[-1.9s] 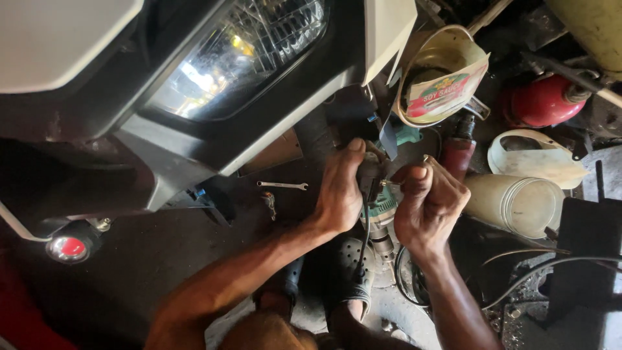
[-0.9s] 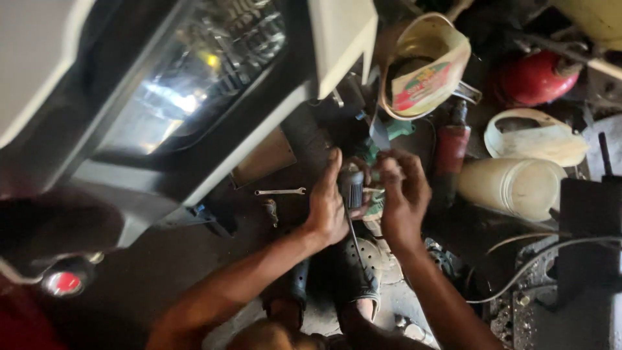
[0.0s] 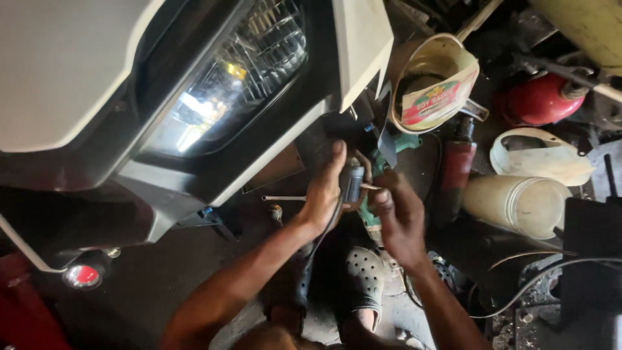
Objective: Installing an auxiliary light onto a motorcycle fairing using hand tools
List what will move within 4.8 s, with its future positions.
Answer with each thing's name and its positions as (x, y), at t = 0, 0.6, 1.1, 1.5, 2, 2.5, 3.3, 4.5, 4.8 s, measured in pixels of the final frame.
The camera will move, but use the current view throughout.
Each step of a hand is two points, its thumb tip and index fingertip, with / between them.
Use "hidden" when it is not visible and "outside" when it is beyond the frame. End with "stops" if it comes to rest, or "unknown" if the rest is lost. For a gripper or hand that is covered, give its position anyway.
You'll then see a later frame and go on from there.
black cylindrical auxiliary light with cable: (354, 182) (370, 199) (352, 191) (343, 179) (356, 197) (365, 210) (353, 205) (338, 182) (334, 175)
silver hex key: (372, 188) (391, 187) (398, 177) (405, 169) (384, 204) hidden hidden hidden (359, 182)
left hand: (346, 148)/(373, 177) (386, 208)/(387, 196) (371, 192)/(365, 193) (350, 186)/(360, 178) (373, 215)/(377, 196) (386, 219)/(380, 207) (388, 199)/(374, 201) (338, 142)/(349, 171) (327, 139)/(346, 167)
right hand: (382, 189)/(368, 192) (386, 168)/(386, 184) (379, 174)/(370, 198) (394, 166)/(380, 174) (395, 148)/(381, 160) (392, 154)/(382, 168) (392, 162)/(386, 194) (345, 221)/(342, 204) (357, 200)/(348, 198)

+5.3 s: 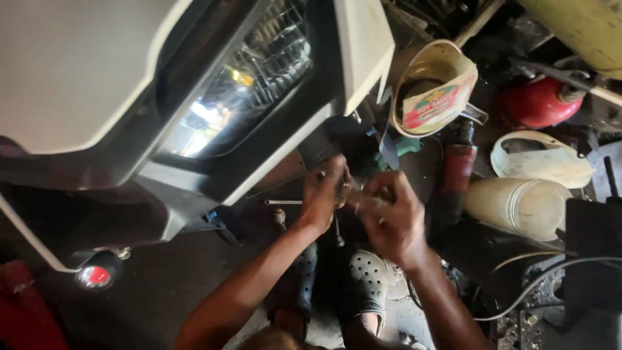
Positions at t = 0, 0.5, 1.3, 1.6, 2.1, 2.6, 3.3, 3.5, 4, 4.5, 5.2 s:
black cylindrical auxiliary light with cable: (337, 185) (341, 184) (334, 182) (336, 184) (339, 192) (333, 180) (342, 168) (328, 177) (324, 169) (337, 175) (342, 170)
silver hex key: (358, 191) (361, 185) (354, 183) (354, 188) (357, 190) (359, 192) (350, 227) (360, 227) (363, 225) hidden hidden
small silver bolt: hidden (349, 185) (344, 186) (342, 186) (347, 196) (349, 189) (359, 186) (376, 185) (376, 187) (364, 178) (362, 167)
left hand: (346, 156)/(350, 174) (338, 153)/(355, 178) (333, 143)/(353, 175) (341, 146)/(355, 177) (343, 146)/(357, 185) (351, 155)/(351, 177) (370, 156)/(358, 163) (325, 148)/(347, 152) (312, 151)/(336, 151) (322, 157)/(342, 152) (322, 149)/(363, 164)
right hand: (359, 197)/(351, 198) (372, 178)/(379, 182) (362, 203)/(353, 206) (362, 182)/(364, 182) (373, 183)/(373, 193) (349, 194)/(354, 191) (361, 190)/(359, 186) (385, 192)/(378, 186) (383, 195)/(377, 179) (369, 182)/(372, 175) (366, 171)/(370, 170)

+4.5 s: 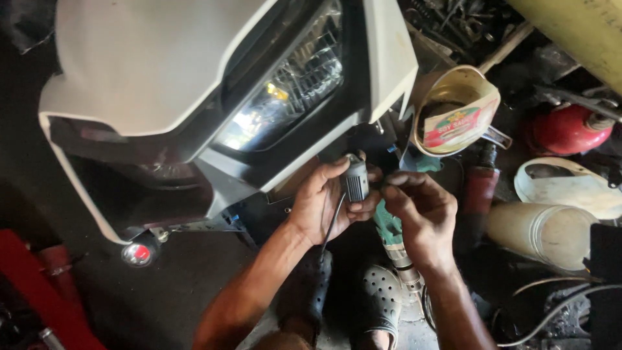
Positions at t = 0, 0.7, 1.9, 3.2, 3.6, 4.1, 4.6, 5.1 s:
black cylindrical auxiliary light with cable: (357, 180) (362, 176) (366, 173) (391, 163) (384, 154) (403, 116) (404, 116) (398, 120)
small silver bolt: (382, 186) (381, 175) (394, 182) (386, 188) (384, 177) (376, 141) (375, 133) (373, 132)
left hand: (345, 162)/(363, 159) (345, 156)/(382, 172) (357, 160)/(374, 148) (388, 199)/(388, 186) (384, 184)/(384, 172) (378, 146)/(367, 133) (374, 145)/(370, 136) (377, 145)/(365, 136)
right hand: (387, 189)/(390, 184) (385, 179)/(389, 178) (393, 188)/(397, 180) (387, 195)/(394, 193) (383, 177)/(401, 137) (377, 138)/(401, 108) (398, 144)/(403, 120) (406, 128)/(404, 120)

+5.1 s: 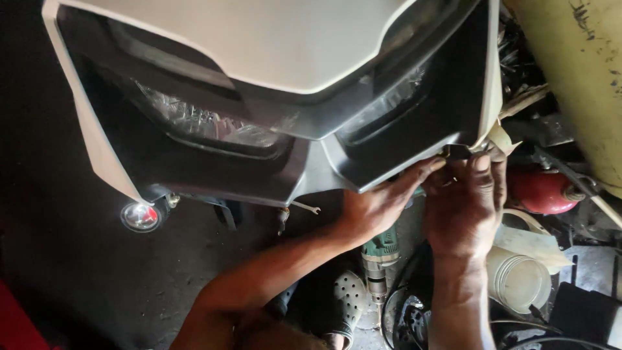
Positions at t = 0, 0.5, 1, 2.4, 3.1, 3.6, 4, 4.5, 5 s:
right hand: (481, 159)/(476, 150) (482, 165)/(480, 153) (483, 164)/(482, 151) (481, 167)/(488, 157) stops

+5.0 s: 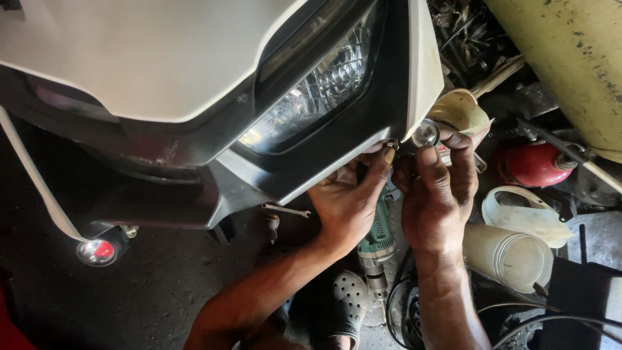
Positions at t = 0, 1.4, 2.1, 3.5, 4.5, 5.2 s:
black cylindrical auxiliary light with cable: (424, 136) (434, 131) (435, 129) (435, 131) stops
small silver bolt: (393, 145) (409, 141) (413, 140) (410, 143) (405, 143) (402, 142)
left hand: (390, 153)/(374, 144) (396, 151)/(393, 150) (396, 155)/(390, 146) (391, 157)/(376, 161) (385, 155)/(371, 151) (391, 151)/(382, 150)
right hand: (429, 154)/(438, 142) (441, 150)/(443, 138) (434, 151)/(448, 147) (436, 152)/(449, 152) stops

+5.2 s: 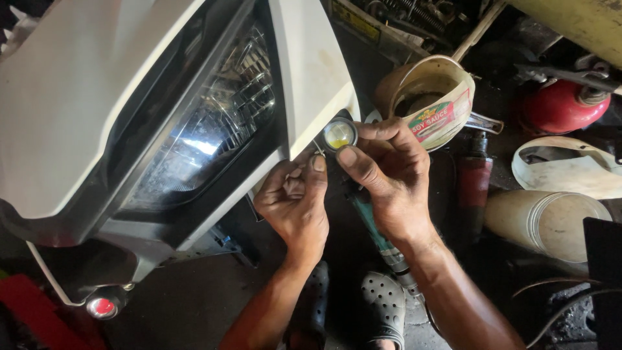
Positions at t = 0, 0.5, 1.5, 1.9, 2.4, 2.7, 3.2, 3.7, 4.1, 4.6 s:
black cylindrical auxiliary light with cable: (339, 135) (340, 137) (334, 146) (331, 150) (335, 147) (334, 147) (327, 148) (329, 147) (331, 145) (334, 144)
silver hex key: hidden hidden (333, 183) (287, 188) (288, 172) (297, 169) (290, 171) (288, 177) (286, 180) (275, 184)
small silver bolt: (319, 150) (319, 153) (310, 162) (310, 162) (310, 160) (318, 156) (313, 157) (311, 158) (308, 161) (299, 165)
left hand: (318, 159)/(314, 159) (324, 162)/(314, 159) (338, 221)/(326, 182) (271, 189)/(289, 181) (277, 180)/(284, 174) (290, 185)/(292, 177) (272, 192)/(280, 187) (283, 197)/(284, 189) (281, 203)/(276, 195) (267, 202)/(256, 202)
right hand: (343, 156)/(358, 144) (348, 155)/(357, 139) (342, 164)/(346, 144) (338, 167)/(339, 145) (343, 162)/(347, 142) (343, 162)/(347, 145) (334, 161)/(337, 146) (335, 161)/(335, 146) (339, 160)/(341, 143) (341, 159)/(346, 142)

